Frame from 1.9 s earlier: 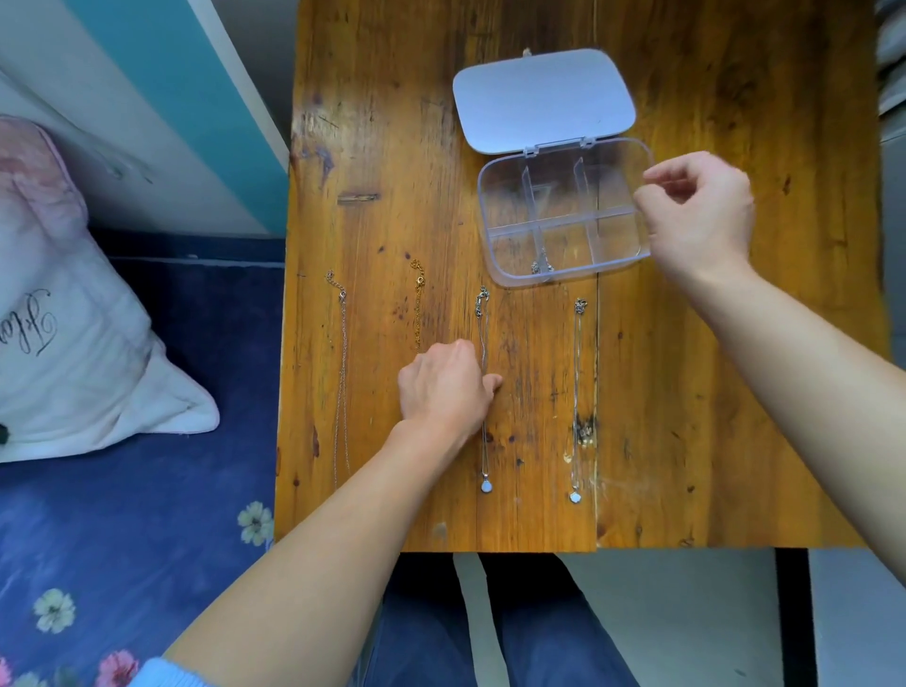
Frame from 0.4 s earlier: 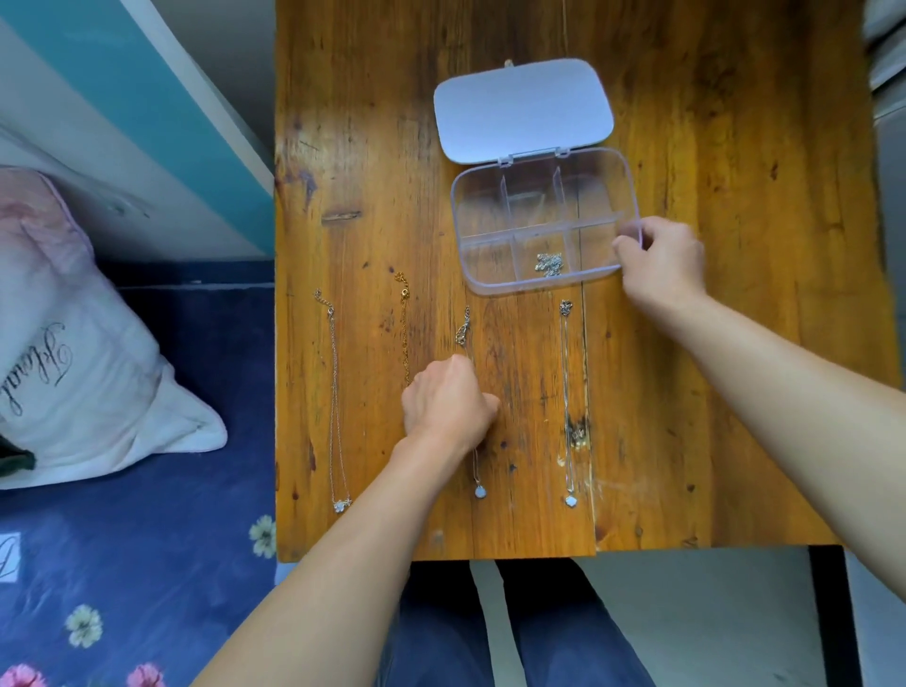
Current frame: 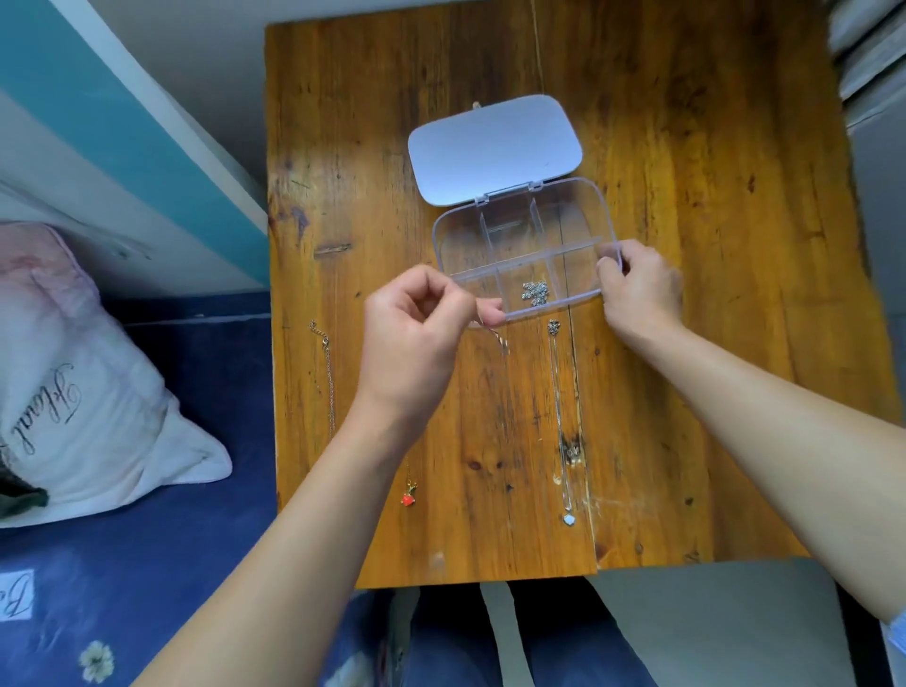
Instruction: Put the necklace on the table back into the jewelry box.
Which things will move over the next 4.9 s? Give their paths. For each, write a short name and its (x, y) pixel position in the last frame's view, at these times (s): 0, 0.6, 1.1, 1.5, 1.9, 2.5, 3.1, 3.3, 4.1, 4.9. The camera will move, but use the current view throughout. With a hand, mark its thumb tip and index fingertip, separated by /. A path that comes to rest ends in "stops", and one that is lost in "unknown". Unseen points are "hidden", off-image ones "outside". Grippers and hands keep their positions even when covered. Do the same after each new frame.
silver necklace with round pendant: (488, 329) (466, 280) (470, 302) stops
silver necklace with pale pendant: (559, 418) (559, 418) (559, 418) (559, 417) (572, 339) (586, 178) (571, 228) (561, 240) stops
thin necklace with flower pendant: (330, 385) (330, 385) (330, 385) (330, 385) (330, 385) (330, 385) (330, 385) (330, 385) (331, 426) (449, 235)
left hand: (463, 299)/(468, 315) (486, 269)/(484, 281) (443, 265)/(409, 242) (443, 278)/(430, 275) (444, 278)/(427, 273) (444, 277)/(427, 271) (444, 277)/(427, 270) (453, 276)/(429, 267) (351, 412)/(351, 430) (418, 142)/(420, 154)
right hand: (611, 255)/(600, 250) (614, 254)/(601, 252) (572, 358)/(584, 359) (555, 411)/(559, 426) (611, 251)/(606, 263) (643, 51)/(658, 66) (585, 186)/(580, 205) (584, 219)/(605, 197) (573, 249)/(600, 227) (573, 248)/(601, 226)

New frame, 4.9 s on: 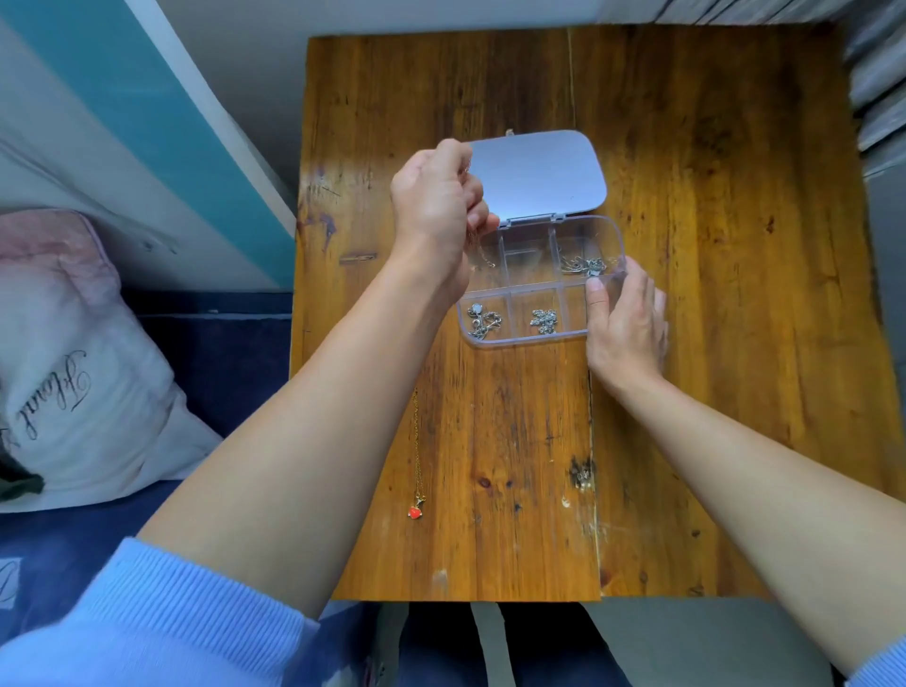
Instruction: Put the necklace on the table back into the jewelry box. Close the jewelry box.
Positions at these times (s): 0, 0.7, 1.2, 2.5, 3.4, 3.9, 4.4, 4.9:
thin necklace with flower pendant: (484, 255) (472, 280) stops
gold necklace with red pendant: (418, 446) (418, 446) (406, 418) (626, 367) (862, 392) (843, 343) stops
left hand: (461, 164)/(464, 175) (438, 249)/(433, 258) (428, 313)/(399, 322) (580, 276)/(593, 268) (844, 293)/(841, 283) (577, 232)/(573, 230) (445, 272)/(443, 266) (440, 270)/(440, 262)
right hand: (598, 275)/(625, 255) (592, 283)/(632, 255) (421, 486)/(439, 476) (647, 469)/(652, 469) (843, 487)/(863, 492) (710, 330)/(712, 336) (610, 253)/(600, 264) (585, 186)/(593, 173)

